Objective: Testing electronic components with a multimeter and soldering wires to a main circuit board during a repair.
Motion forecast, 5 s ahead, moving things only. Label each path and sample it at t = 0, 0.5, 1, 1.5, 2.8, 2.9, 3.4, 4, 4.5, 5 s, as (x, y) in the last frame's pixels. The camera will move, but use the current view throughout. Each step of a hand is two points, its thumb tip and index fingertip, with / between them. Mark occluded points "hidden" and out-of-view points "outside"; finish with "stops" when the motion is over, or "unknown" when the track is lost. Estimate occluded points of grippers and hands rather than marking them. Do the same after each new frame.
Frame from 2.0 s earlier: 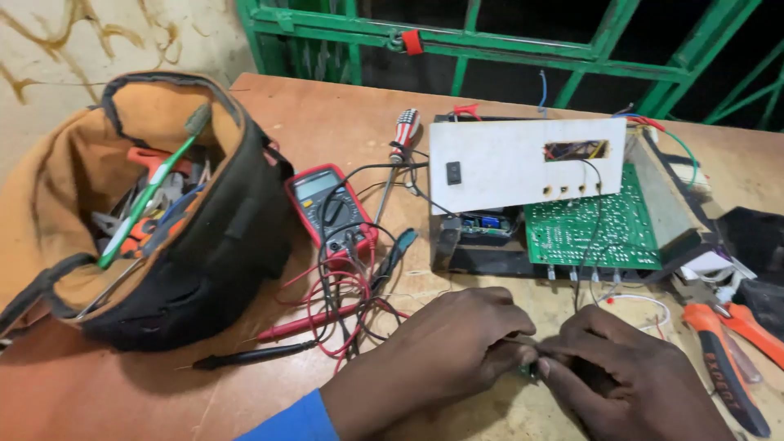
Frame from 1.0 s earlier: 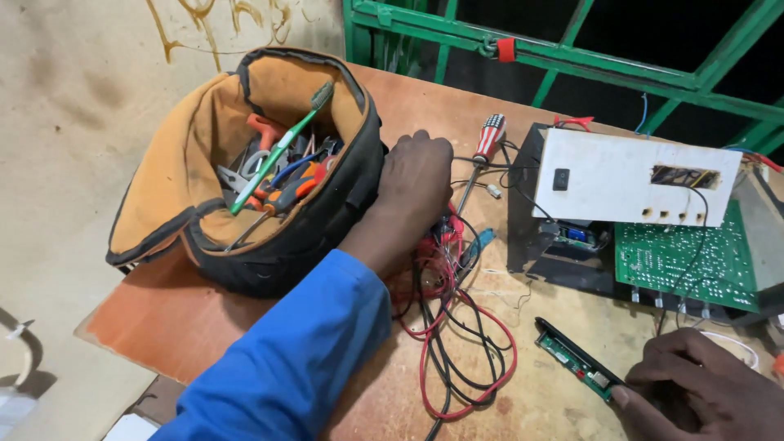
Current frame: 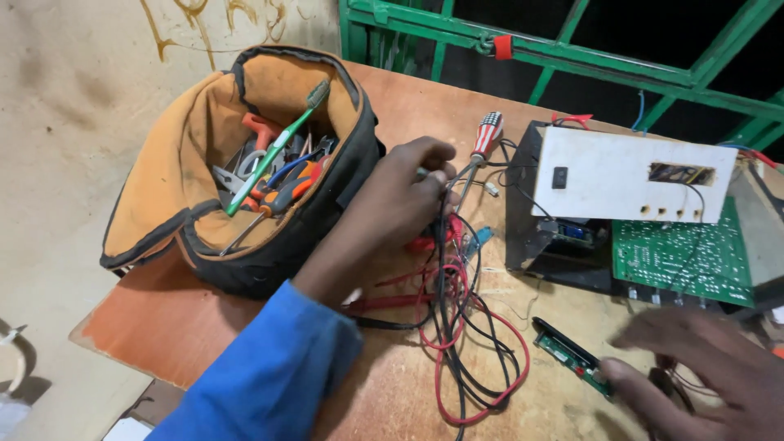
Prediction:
red multimeter probe: (390, 301) (385, 308) (380, 314) (376, 320) (602, 397) (598, 401) (502, 401) (419, 366) stops
black multimeter probe: (371, 323) (371, 323) (371, 340) (371, 354) outside (636, 436) (516, 368) (407, 274) stops
red digital multimeter: (443, 230) (443, 230) (443, 230) (443, 230) (443, 230) (443, 230) (443, 230) (409, 198) stops
left hand: (443, 168)/(458, 157) (439, 284)/(446, 240) (415, 287)/(430, 273) (353, 344)/(373, 315) outside/(586, 428) (570, 425)/(555, 407) (492, 351)/(501, 357) (394, 298)/(420, 242) (384, 299)/(414, 234) (390, 293)/(415, 233)
right hand: (607, 366)/(620, 345) (463, 279)/(451, 274) (614, 238)/(610, 217) (600, 267)/(614, 256) outside outside/(566, 371) (552, 317)/(518, 315) (413, 193)/(446, 191) (442, 200)/(417, 209) (436, 200)/(412, 204)

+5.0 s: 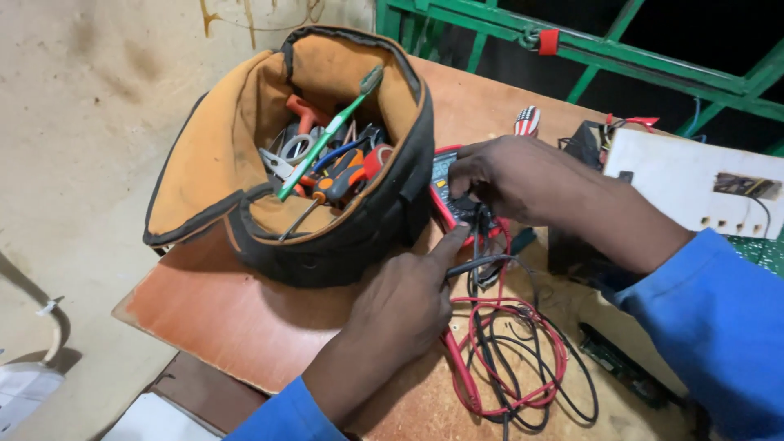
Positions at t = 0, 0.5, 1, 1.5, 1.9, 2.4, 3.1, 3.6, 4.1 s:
red multimeter probe: (458, 363) (672, 429) outside outside outside (720, 434) (712, 435) (738, 413) outside
black multimeter probe: (469, 266) (614, 330) (700, 410) (667, 324) (705, 380) (665, 368) (640, 366) hidden hidden
left hand: (438, 286)/(465, 227) (631, 255)/(651, 220) (768, 335)/(755, 319) outside/(735, 303) (717, 413)/(706, 391) (684, 396)/(663, 378) (646, 392)/(635, 376) (654, 393)/(622, 376) (640, 397)/(611, 375)
right hand: (490, 195)/(464, 197) (627, 384)/(617, 318) (777, 389)/(756, 352) (760, 363)/(725, 361) outside/(648, 433) (686, 421)/(662, 396) (672, 410)/(658, 395) (677, 396)/(657, 381) outside/(632, 407)

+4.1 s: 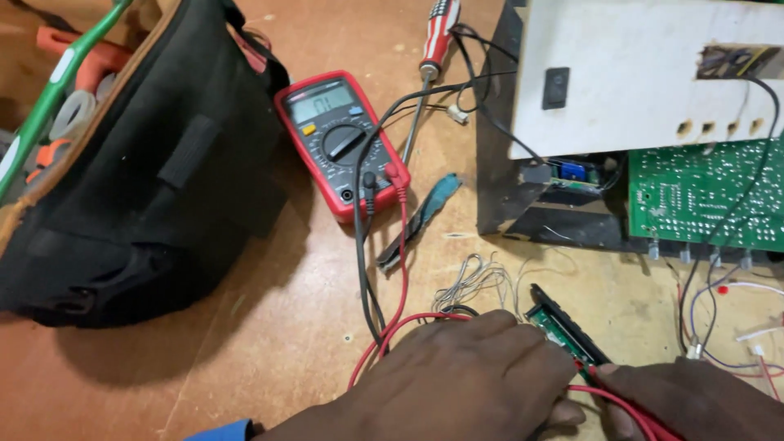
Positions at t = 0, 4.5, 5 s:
red multimeter probe: (631, 410) (576, 376) (660, 415)
left hand: (573, 414)/(538, 380) (545, 419)/(535, 390) (578, 428)/(560, 426)
right hand: (614, 422)/(589, 364) (735, 357)/(702, 309) (623, 406)/(595, 374)

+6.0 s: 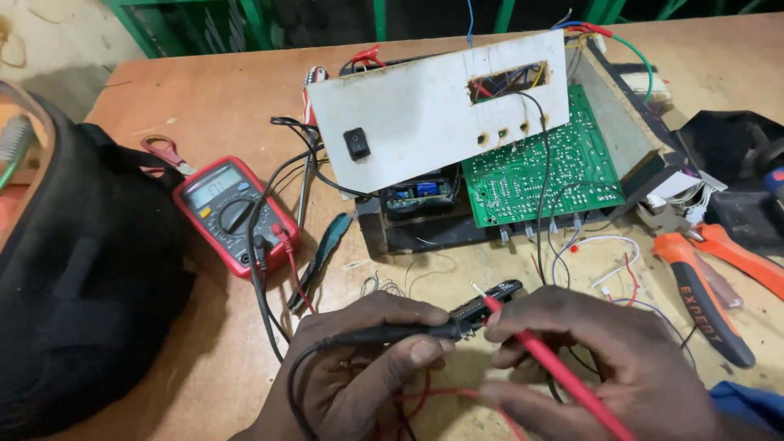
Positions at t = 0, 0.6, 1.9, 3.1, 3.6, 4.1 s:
small green circuit module with black faceplate: (478, 309) (481, 310) (483, 308) (495, 298) stops
red multimeter probe: (551, 365) (574, 386) (563, 369) stops
black multimeter probe: (392, 333) (422, 404) (421, 378) (471, 316) (462, 290) (461, 294)
left hand: (429, 341)/(442, 330) (453, 372)/(473, 354) (453, 385)/(469, 341) (488, 336)/(476, 330) (478, 319)/(458, 318) (481, 322)/(466, 320)
right hand: (489, 400)/(488, 332) (535, 377)/(520, 344) (515, 368)/(498, 323) (512, 360)/(497, 331) (510, 357)/(497, 329) (516, 360)/(496, 320)

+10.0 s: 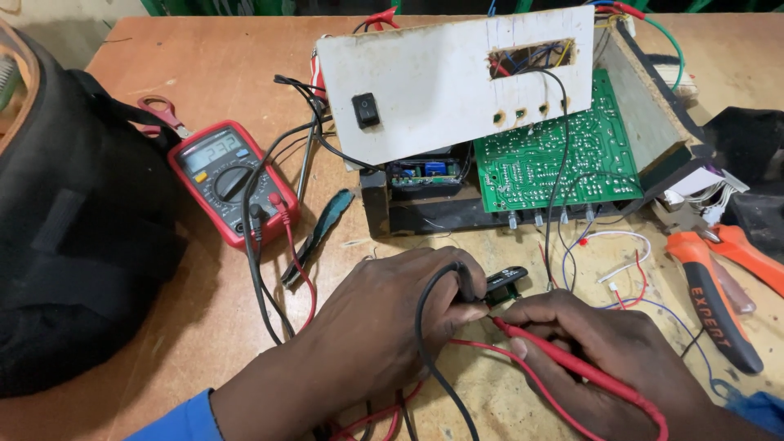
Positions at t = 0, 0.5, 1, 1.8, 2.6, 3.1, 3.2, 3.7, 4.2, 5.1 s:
small green circuit module with black faceplate: (502, 285) (502, 285) (502, 285) (502, 285) (473, 297) (481, 270) (485, 260) (514, 237) (533, 276) (503, 304)
red multimeter probe: (566, 359) (565, 358) (563, 356) (538, 298) (370, 232) (355, 231) (349, 227) (327, 247) (282, 273) (282, 273)
black multimeter probe: (464, 282) (464, 280) (463, 278) (453, 284) (350, 261) (330, 249) (331, 243) (342, 269) (336, 282) (324, 305)
left hand: (484, 309)/(471, 301) (486, 305)/(468, 299) (476, 308)/(467, 297) (479, 336)/(506, 282) (352, 286)/(320, 279) (332, 287)/(291, 264) (301, 267)/(285, 255) (352, 272)/(310, 264) (516, 318)/(514, 254) (484, 315)/(475, 294)
right hand: (516, 346)/(502, 314) (517, 347)/(503, 310) (517, 346)/(504, 311) (526, 342)/(531, 351) (498, 318)/(484, 279) (512, 279)/(503, 253) (520, 270)/(507, 240) (549, 254)/(535, 216) (577, 285)/(549, 242) (534, 329)/(508, 261)

